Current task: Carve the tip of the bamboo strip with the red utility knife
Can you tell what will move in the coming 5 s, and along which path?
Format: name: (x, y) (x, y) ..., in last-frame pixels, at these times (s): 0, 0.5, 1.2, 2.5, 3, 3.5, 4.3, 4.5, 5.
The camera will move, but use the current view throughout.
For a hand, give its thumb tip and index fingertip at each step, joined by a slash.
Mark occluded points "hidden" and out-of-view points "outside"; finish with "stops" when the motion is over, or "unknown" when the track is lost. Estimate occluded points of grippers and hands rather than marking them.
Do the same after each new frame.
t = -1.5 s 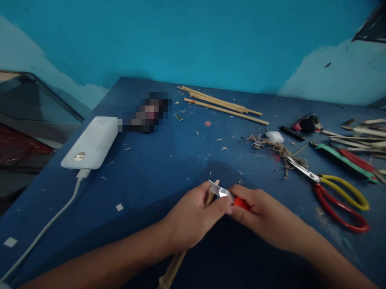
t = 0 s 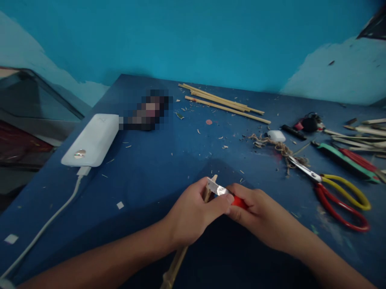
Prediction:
left hand: (231, 196)/(221, 201) (228, 190)/(226, 198) (228, 188)/(226, 197) (227, 193)/(226, 201) (225, 196)/(221, 204) (224, 196)/(221, 203) (223, 193)/(218, 205) (223, 190)/(217, 204) (233, 197)/(224, 201)

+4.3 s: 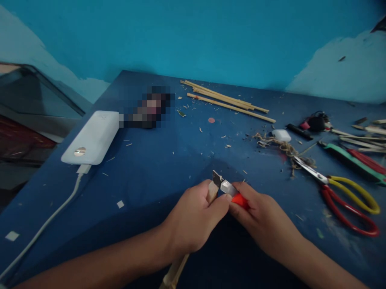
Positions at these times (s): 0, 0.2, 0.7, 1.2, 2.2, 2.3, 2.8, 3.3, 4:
bamboo strip with pointed tip: (182, 256) (184, 256) (182, 248) (181, 246) (181, 249) (180, 247) (180, 248) (182, 251) (184, 255)
left hand: (226, 194)/(220, 206) (226, 191)/(220, 205) (236, 199)/(227, 203) (239, 203)/(226, 204) (234, 195)/(228, 201) (236, 202)/(229, 202) (236, 209)/(228, 206) (234, 197)/(230, 209) (231, 187)/(229, 202)
right hand: (225, 202)/(226, 199) (224, 198)/(227, 199) (226, 207)/(241, 216) (227, 207)/(237, 217) (225, 206)/(236, 214) (226, 209)/(238, 216) (227, 215)/(234, 217) (226, 209)/(233, 214) (223, 201)/(229, 204)

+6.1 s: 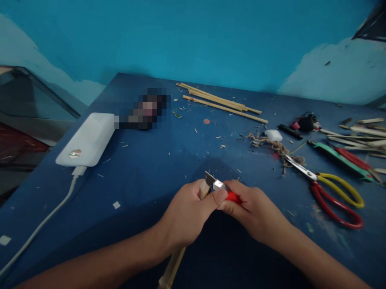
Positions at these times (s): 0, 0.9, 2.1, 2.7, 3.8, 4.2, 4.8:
bamboo strip with pointed tip: (179, 251) (186, 254) (182, 253) (185, 244) (176, 244) (179, 249) (181, 254)
red utility knife: (232, 197) (239, 196) (234, 197) (237, 199) (237, 204) stops
left hand: (225, 188)/(218, 203) (222, 195)/(217, 204) (222, 193)/(222, 203) (229, 206)/(221, 202) (232, 206)/(224, 222) (230, 204)/(221, 224) (234, 202)/(222, 224)
right hand: (215, 202)/(226, 203) (227, 195)/(232, 204) (219, 203)/(233, 208) (223, 204)/(236, 214) (219, 219)/(232, 217) (218, 217)/(229, 215) (217, 218)/(228, 214)

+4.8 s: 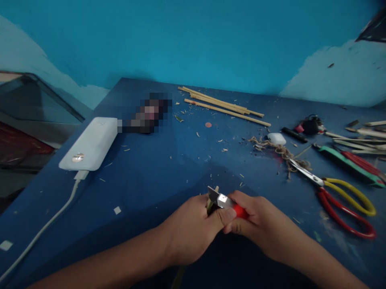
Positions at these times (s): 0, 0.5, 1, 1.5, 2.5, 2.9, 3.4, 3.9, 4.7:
left hand: (238, 209)/(225, 233) (229, 203)/(227, 229) (236, 208)/(226, 213) (232, 211)/(226, 223) (235, 213)/(225, 219) (233, 211)/(228, 220) (230, 204)/(220, 223) (229, 198)/(223, 215) (231, 202)/(221, 213)
right hand: (220, 225)/(231, 221) (220, 220)/(232, 219) (225, 228)/(236, 225) (225, 222)/(240, 224) (226, 230)/(239, 228) (225, 223)/(240, 225) (220, 218)/(236, 220) (220, 216)/(235, 218) (218, 217)/(233, 218)

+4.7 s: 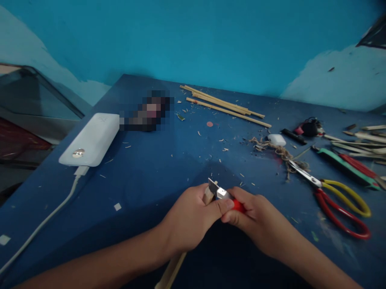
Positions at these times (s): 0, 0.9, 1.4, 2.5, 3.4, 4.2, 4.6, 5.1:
bamboo strip with pointed tip: (180, 256) (178, 253) (184, 253) (188, 253) (188, 254) (185, 260) (174, 232) (222, 188)
red utility knife: (237, 205) (237, 205) (234, 195) (242, 203) (242, 207) (242, 200) (246, 165) (249, 163)
left hand: (232, 200)/(222, 211) (233, 202)/(218, 212) (227, 192)/(218, 206) (229, 209)/(229, 207) (220, 210)/(218, 224) (219, 206)/(221, 216) (202, 141)/(198, 151) (197, 97)/(197, 107)
right hand: (218, 215)/(233, 216) (219, 216)/(233, 217) (221, 202)/(235, 208) (229, 212)/(237, 217) (228, 213)/(236, 222) (229, 204)/(232, 208) (248, 174)/(253, 152) (224, 207)/(215, 192)

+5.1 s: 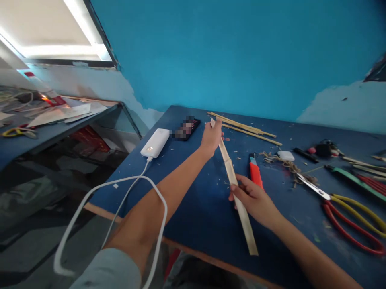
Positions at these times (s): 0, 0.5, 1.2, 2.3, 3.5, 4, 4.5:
bamboo strip with pointed tip: (232, 177) (243, 174) (244, 174) (244, 173) (221, 167) (215, 173) (199, 189)
left hand: (219, 120)/(219, 126) (165, 153)/(160, 141) (158, 147)/(157, 138) unknown
right hand: (231, 185)/(227, 180) (246, 174)/(244, 164) (245, 175)/(241, 170) (244, 173)/(241, 167) unknown

